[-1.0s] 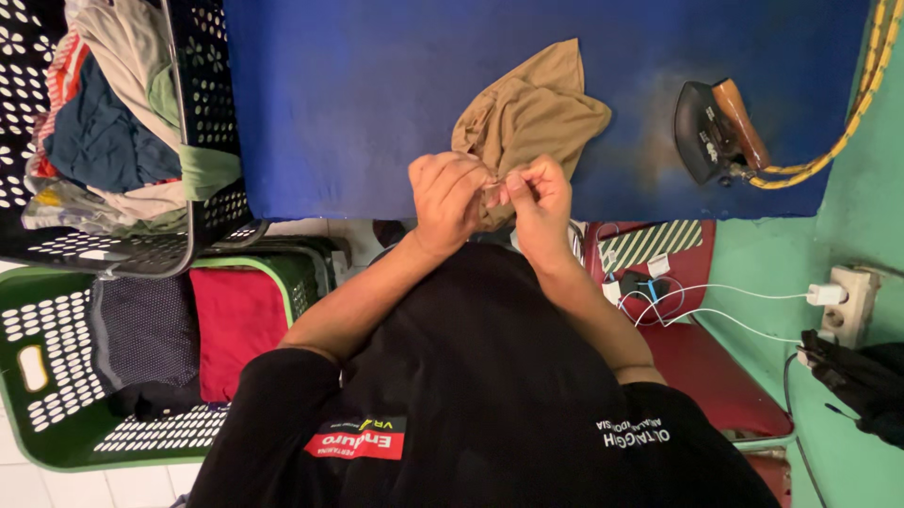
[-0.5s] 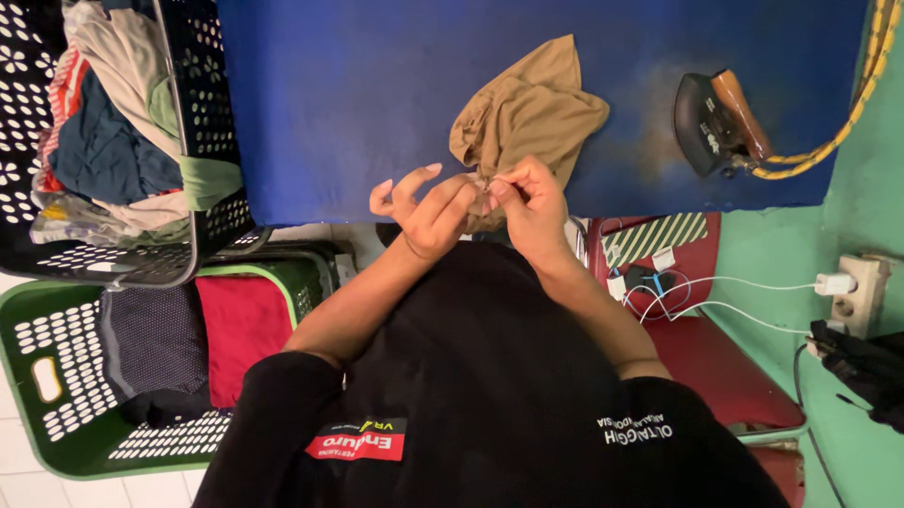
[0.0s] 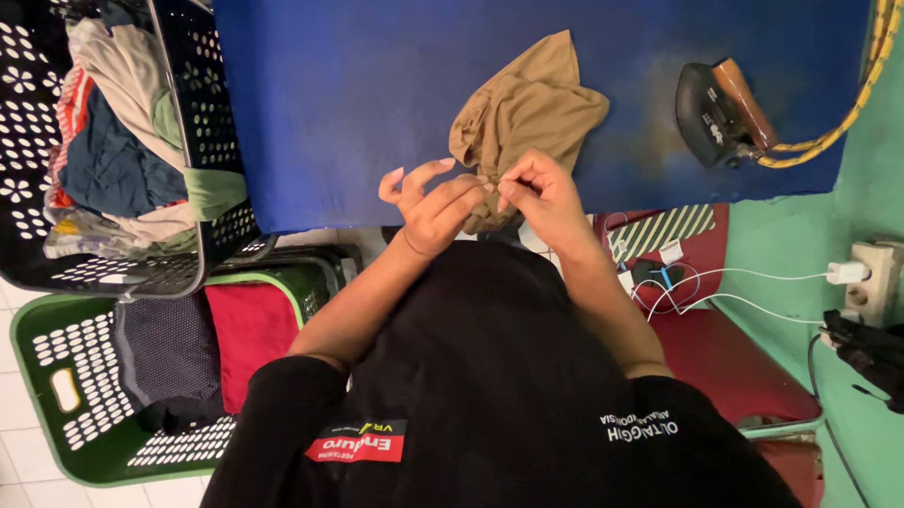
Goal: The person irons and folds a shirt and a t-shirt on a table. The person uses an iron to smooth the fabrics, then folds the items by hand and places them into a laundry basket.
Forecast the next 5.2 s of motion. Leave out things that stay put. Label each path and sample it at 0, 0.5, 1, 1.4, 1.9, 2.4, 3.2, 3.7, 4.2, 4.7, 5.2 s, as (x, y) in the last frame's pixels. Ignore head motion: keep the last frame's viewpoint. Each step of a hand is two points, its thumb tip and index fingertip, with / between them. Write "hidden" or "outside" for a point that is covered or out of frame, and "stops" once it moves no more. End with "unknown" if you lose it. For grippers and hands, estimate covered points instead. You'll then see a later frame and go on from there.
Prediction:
tan shirt: (525, 121) (525, 121) (525, 121) (525, 121) (525, 121) (525, 121) (525, 121) (525, 121) (525, 121) (552, 76) (540, 66)
left hand: (477, 189)/(484, 187) (497, 191)/(495, 175) (477, 194)/(475, 187) (480, 204)/(476, 197) (465, 207)/(470, 193) (381, 249)/(370, 239) (421, 259)/(399, 260) (419, 256)/(405, 258) (434, 250)/(427, 253) (486, 98)/(466, 93) (417, 59)/(414, 48)
right hand: (504, 185)/(511, 182) (526, 173)/(528, 171) (608, 228)/(605, 228) (646, 224)/(652, 223) (594, 160)/(601, 156) (496, 185)/(498, 185) (402, 150)/(402, 152) (422, 203)/(422, 205) (516, 245)/(525, 250) (598, 146)/(595, 122) (546, 54)/(570, 20)

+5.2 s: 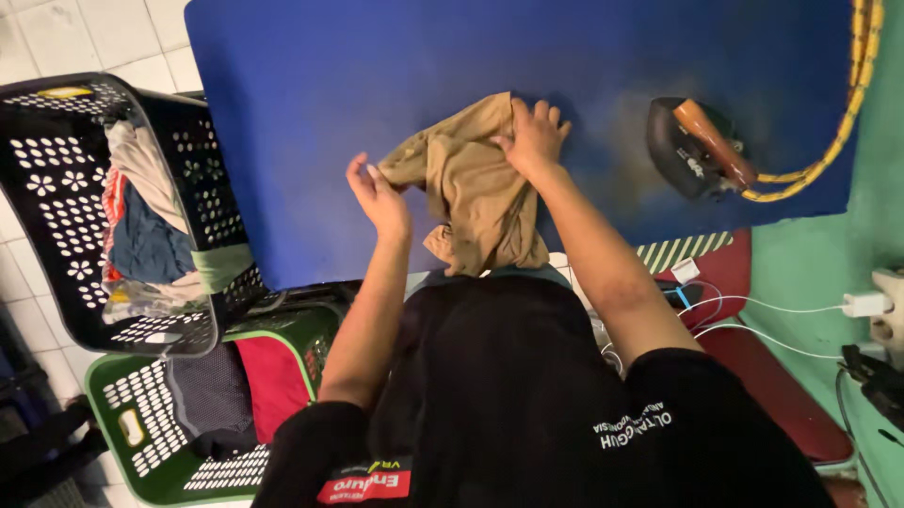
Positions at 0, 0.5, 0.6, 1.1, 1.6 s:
tan shirt: (473, 181) (472, 160) (457, 173) (502, 192) (593, 153)
left hand: (374, 168)/(370, 158) (392, 153)/(367, 127) (403, 170)/(391, 141) (445, 204)/(448, 171) (332, 129)/(334, 44)
right hand: (499, 139)/(515, 107) (658, 52)/(673, 52) (614, 74)/(635, 47) (629, 97)/(642, 96) outside

